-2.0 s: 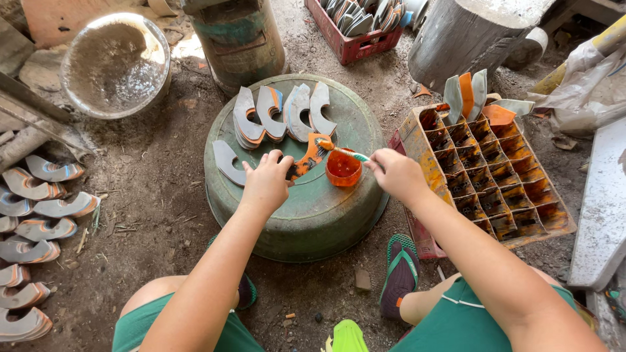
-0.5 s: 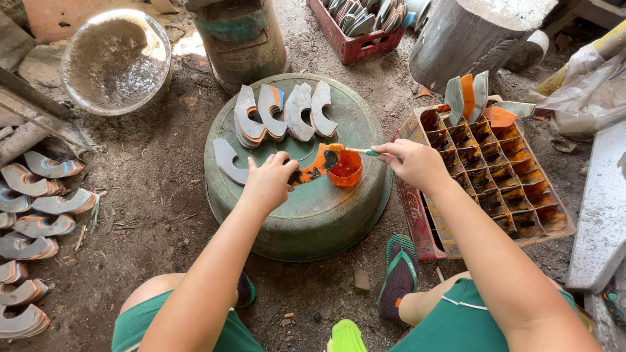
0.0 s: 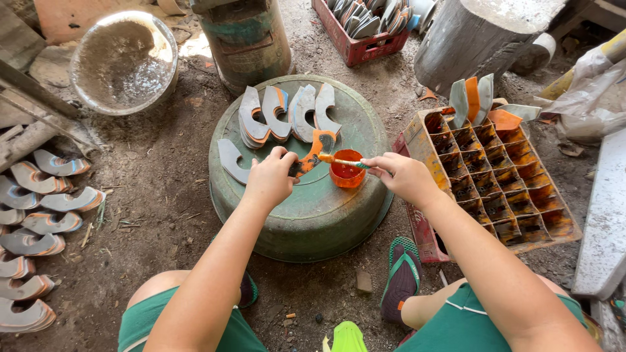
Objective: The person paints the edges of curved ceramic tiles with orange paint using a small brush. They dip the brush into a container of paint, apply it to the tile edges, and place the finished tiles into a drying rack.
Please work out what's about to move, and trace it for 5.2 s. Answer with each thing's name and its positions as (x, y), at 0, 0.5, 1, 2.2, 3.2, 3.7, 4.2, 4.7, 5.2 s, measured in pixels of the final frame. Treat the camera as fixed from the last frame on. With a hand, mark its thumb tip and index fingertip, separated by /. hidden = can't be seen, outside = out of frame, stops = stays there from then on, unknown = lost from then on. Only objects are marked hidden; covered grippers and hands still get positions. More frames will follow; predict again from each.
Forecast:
orange curved tile: (315, 152) (324, 151) (302, 168) (317, 177) (315, 175) (309, 174) (306, 175) (318, 177) (314, 170)
green and white toothbrush: (346, 162) (364, 135) (359, 155) (358, 167) (357, 156) (353, 163) (368, 156) (353, 170) (371, 155)
left hand: (295, 181)/(295, 160) (305, 182)/(301, 161) (293, 159)/(308, 164) (305, 176)/(325, 175) (300, 174)/(321, 174) (297, 174)/(315, 174) (294, 174)/(311, 173) (305, 174)/(326, 173) (301, 172)/(321, 169)
right hand: (375, 168)/(367, 159) (388, 151)/(383, 143) (378, 160)/(382, 159) (369, 176)/(371, 171) (368, 175)/(370, 170) (365, 164)/(371, 163) (384, 163)/(389, 163) (374, 180)/(373, 174) (381, 176)/(382, 171)

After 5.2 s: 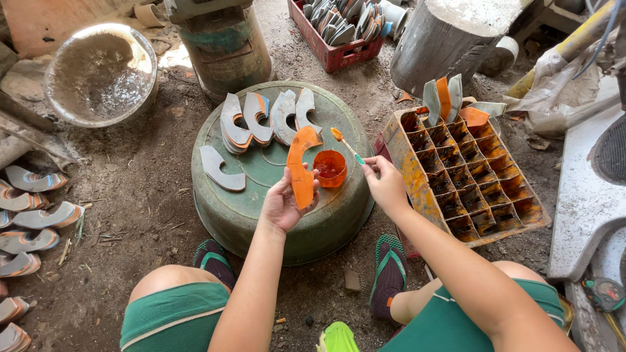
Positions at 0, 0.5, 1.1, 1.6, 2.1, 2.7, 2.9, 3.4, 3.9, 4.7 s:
green and white toothbrush: (351, 150) (336, 155) (337, 151) (338, 147) (325, 160) (334, 158) (327, 165) (348, 155) (355, 152) (338, 161)
right hand: (362, 169)/(362, 165) (348, 172)/(348, 167) (347, 170)/(348, 168) (351, 164)/(352, 160) (343, 172)/(343, 166) (347, 173)/(347, 168) (350, 171)/(346, 165) (365, 159)/(364, 154) (367, 157)/(365, 152) (360, 159)/(359, 158)

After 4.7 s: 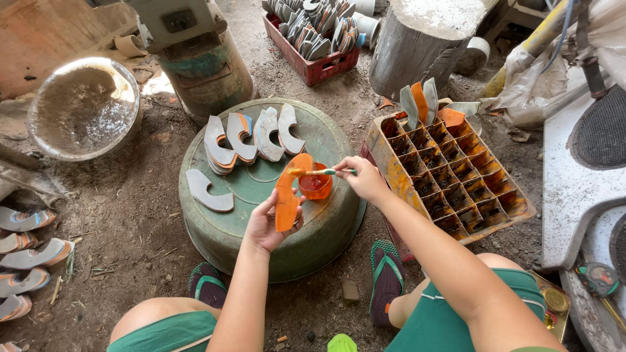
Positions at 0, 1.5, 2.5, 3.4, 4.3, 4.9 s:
orange curved tile: (286, 192) (270, 189) (276, 190) (270, 189) (279, 190) (280, 191)
green and white toothbrush: (321, 172) (319, 170) (306, 178) (330, 166) (310, 173) (318, 170)
left hand: (272, 190)/(292, 190) (255, 190)/(276, 188) (261, 190)/(281, 187) (258, 188)/(275, 188) (265, 188)/(284, 187) (264, 188)/(284, 188)
right hand: (342, 169)/(341, 168) (337, 177)/(336, 176) (325, 181)/(325, 177) (343, 169)/(346, 167) (331, 178)/(328, 175) (331, 177)/(332, 173)

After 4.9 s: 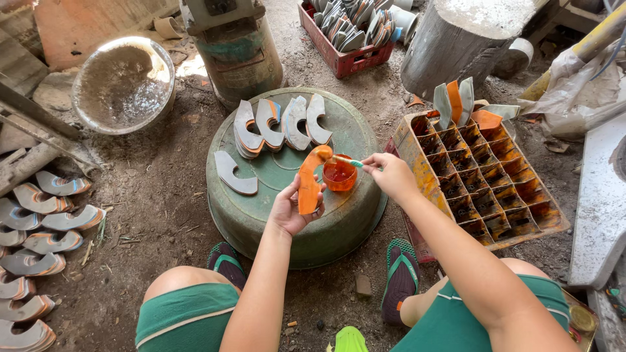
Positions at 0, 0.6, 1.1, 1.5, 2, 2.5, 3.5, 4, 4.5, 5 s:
orange curved tile: (309, 179) (307, 177) (297, 177) (373, 119) (416, 98) (434, 97) (436, 95) (435, 99) (444, 100) (443, 102)
green and white toothbrush: (349, 161) (346, 157) (349, 170) (327, 182) hidden hidden hidden hidden hidden hidden
left hand: (295, 174)/(314, 176) (293, 175)/(314, 176) (289, 176)/(302, 175) (352, 134)/(336, 112) (392, 108)/(382, 68) (406, 101)/(412, 39) (407, 108)/(433, 38) (408, 91)/(413, 76) (413, 95)/(415, 92) (411, 92)/(420, 91)
right hand: (362, 170)/(363, 166) (362, 168)/(362, 164) (364, 178)/(363, 174) (340, 183)/(338, 181) (339, 186)/(338, 183) (341, 173)/(339, 175) (305, 171)/(295, 167) (332, 156)/(326, 152) stops

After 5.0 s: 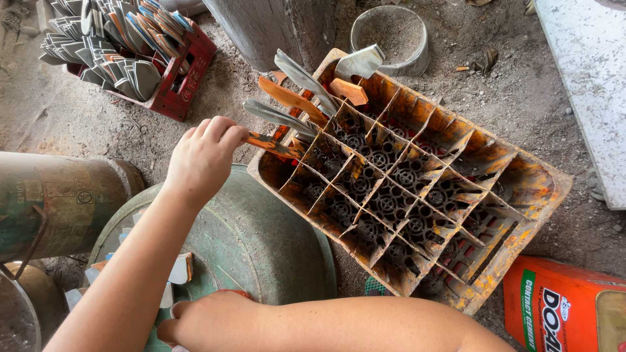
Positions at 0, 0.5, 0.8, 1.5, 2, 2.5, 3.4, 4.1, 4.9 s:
orange curved tile: (272, 146) (273, 143) (271, 142) (205, 216) stops
left hand: (234, 145)/(243, 134) (234, 145)/(244, 127) (235, 140)/(241, 130) (247, 150)/(236, 131) (132, 165)/(107, 143) outside/(93, 345) (240, 344)/(176, 319) outside/(154, 345) outside
right hand: (188, 351)/(176, 345) (188, 349)/(177, 346) outside/(180, 347) outside/(174, 347) outside outside outside/(201, 351) (193, 349)/(205, 334) outside

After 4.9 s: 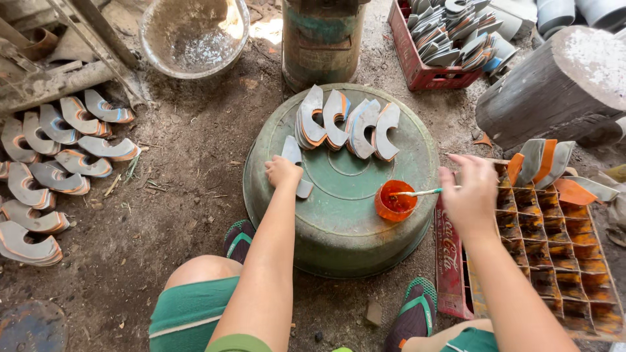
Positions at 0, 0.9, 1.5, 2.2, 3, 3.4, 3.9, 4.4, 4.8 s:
gray curved tile: (292, 164) (302, 158) (295, 161) (294, 182) (362, 116) (388, 141) (393, 136) stops
stacked gray and orange curved tiles: (302, 188) (336, 156) (326, 166) (331, 178) (359, 155) stops
left hand: (294, 167)/(273, 160) (309, 171)/(310, 169) (297, 173)/(299, 169) (290, 178)/(294, 174) (361, 147)/(351, 116) (381, 141)/(379, 137) (371, 131)/(401, 151) (373, 130)/(395, 154) (362, 127)/(394, 154)
right hand: (437, 171)/(449, 159) (340, 181)/(341, 175) (336, 177)/(339, 174) (342, 188)/(336, 168) (388, 129)/(387, 116) (414, 108)/(401, 105) (430, 102)/(417, 98) (424, 103)/(407, 101) (422, 105)/(405, 101)

